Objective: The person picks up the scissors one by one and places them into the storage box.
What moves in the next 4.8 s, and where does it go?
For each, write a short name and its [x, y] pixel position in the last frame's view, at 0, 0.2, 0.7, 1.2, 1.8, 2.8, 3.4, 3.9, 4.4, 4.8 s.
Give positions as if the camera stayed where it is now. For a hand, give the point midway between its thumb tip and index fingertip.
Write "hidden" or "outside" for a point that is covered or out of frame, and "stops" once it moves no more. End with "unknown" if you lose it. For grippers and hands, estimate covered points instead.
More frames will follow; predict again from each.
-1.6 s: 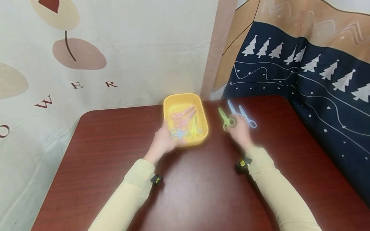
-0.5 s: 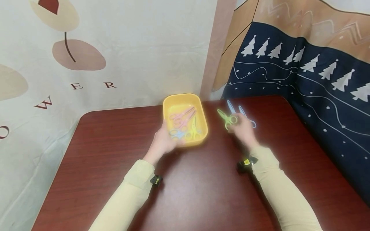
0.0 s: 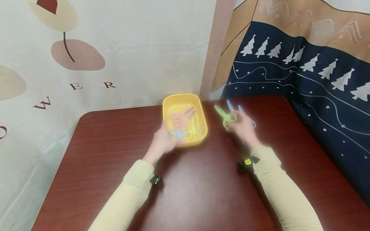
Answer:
green plastic scissors: [224, 116] [223, 115] [220, 113] [216, 112] [210, 112] [198, 114] [193, 118] [189, 119] [187, 120] [184, 123]
right hand: [223, 118] [222, 117] [218, 115] [215, 114] [208, 114] [198, 116] [193, 119] [189, 119] [186, 120] [184, 123]

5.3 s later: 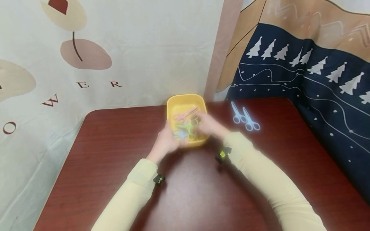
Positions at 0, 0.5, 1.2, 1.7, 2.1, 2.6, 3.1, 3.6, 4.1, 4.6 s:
right hand: [188, 126] [188, 127] [196, 118] [209, 114] [219, 113] [226, 113] [231, 114] [233, 115] stops

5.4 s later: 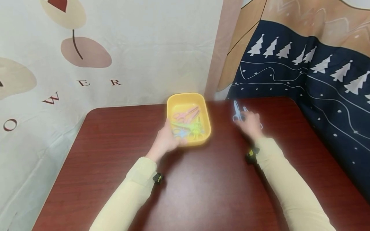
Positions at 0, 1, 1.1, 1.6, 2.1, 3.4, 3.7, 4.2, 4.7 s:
blue plastic scissors: [238, 112] [236, 112] [236, 112] [236, 112] [233, 116] [230, 116] stops

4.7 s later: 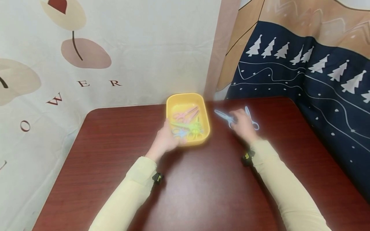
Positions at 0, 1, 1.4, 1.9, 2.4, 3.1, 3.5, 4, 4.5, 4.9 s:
blue plastic scissors: [227, 117] [227, 115] [226, 115] [226, 114] [225, 111] [224, 107] [222, 105] [218, 105] [212, 103] [207, 102]
right hand: [226, 118] [227, 113] [227, 113] [226, 111] [225, 109] [224, 105] [222, 103] [218, 103] [212, 101] [207, 99]

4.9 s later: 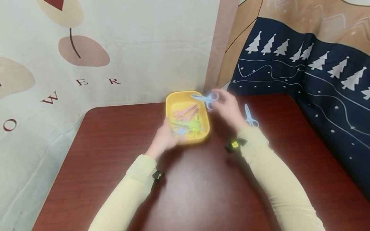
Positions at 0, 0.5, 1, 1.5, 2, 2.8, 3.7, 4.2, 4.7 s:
blue plastic scissors: [206, 99] [201, 100] [198, 100] [195, 103] [194, 107] [190, 114] [185, 119] [181, 121] [181, 121]
right hand: [206, 97] [201, 97] [198, 97] [195, 100] [193, 105] [189, 112] [189, 116] [193, 112] [205, 109]

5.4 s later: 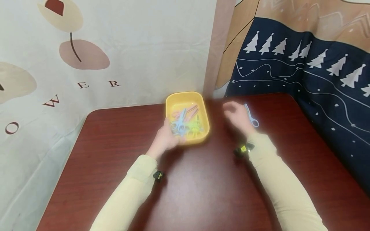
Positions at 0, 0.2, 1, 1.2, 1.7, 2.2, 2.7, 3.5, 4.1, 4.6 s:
right hand: [219, 108] [222, 109] [231, 112] [234, 113] [240, 113] [244, 114] [247, 116] [244, 119] stops

